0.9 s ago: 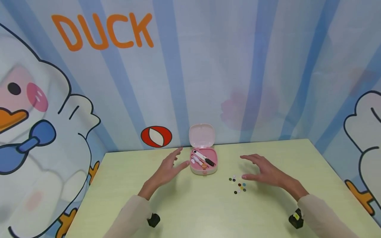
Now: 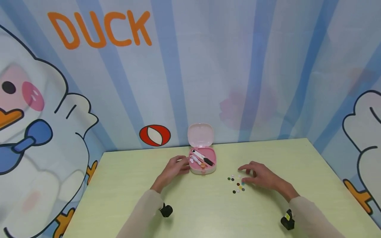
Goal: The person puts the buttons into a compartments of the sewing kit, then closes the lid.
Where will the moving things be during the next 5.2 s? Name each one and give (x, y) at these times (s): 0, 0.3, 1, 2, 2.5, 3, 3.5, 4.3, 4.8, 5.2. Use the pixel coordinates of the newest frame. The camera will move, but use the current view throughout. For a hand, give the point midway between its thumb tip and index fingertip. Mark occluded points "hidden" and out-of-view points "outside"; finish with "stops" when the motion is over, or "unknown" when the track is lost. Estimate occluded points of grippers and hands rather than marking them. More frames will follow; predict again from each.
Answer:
white button: (238, 175) (238, 175) (239, 175) (230, 166) (217, 159) (213, 158) stops
right hand: (236, 171) (235, 172) (235, 172) (226, 161) (214, 155) (210, 154) (209, 153) (225, 161) (235, 174) (235, 175)

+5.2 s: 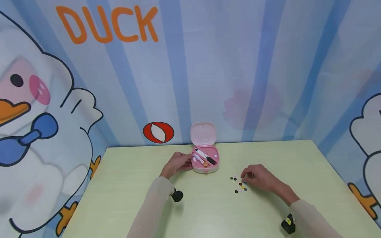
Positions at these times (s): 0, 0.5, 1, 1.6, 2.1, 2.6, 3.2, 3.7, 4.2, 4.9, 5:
pale peach button: (241, 180) (241, 180) (241, 179) (237, 172) (225, 161) (216, 156) (213, 154) stops
right hand: (237, 175) (237, 176) (237, 174) (233, 167) (222, 157) (213, 153) (209, 151) (210, 147) (224, 155) (239, 177) (240, 178)

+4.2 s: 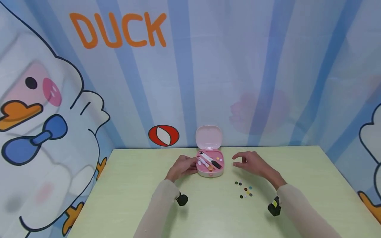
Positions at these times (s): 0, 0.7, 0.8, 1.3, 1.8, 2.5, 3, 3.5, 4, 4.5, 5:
light blue button: (251, 188) (251, 188) (251, 188) (251, 189) (251, 188) (240, 173) (229, 164) (223, 161) stops
right hand: (229, 159) (244, 181) (246, 182) (246, 184) (246, 184) (236, 169) (225, 161) (219, 157) (217, 158) (218, 156) (226, 158)

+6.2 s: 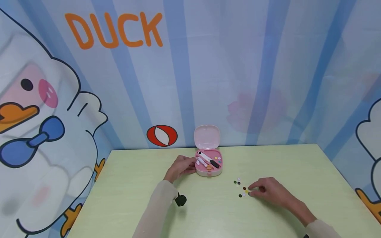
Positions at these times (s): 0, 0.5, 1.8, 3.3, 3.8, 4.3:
gray button: (249, 194) (249, 193) (243, 180) (219, 159) stops
right hand: (244, 186) (244, 187) (239, 176) (216, 156) stops

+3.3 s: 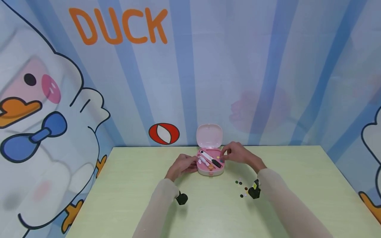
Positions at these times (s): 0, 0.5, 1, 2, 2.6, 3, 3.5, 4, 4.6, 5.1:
right hand: (218, 155) (216, 155) (218, 153) (241, 173) (243, 188) (244, 189) (243, 188) (245, 190) stops

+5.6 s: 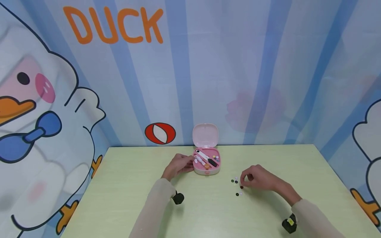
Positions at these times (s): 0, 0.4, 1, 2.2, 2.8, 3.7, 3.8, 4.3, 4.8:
yellow button: (242, 184) (233, 171) (221, 160) (215, 154) stops
right hand: (237, 179) (229, 168) (218, 157) (212, 148) (224, 154) (237, 182) (237, 183) (237, 184) (237, 180)

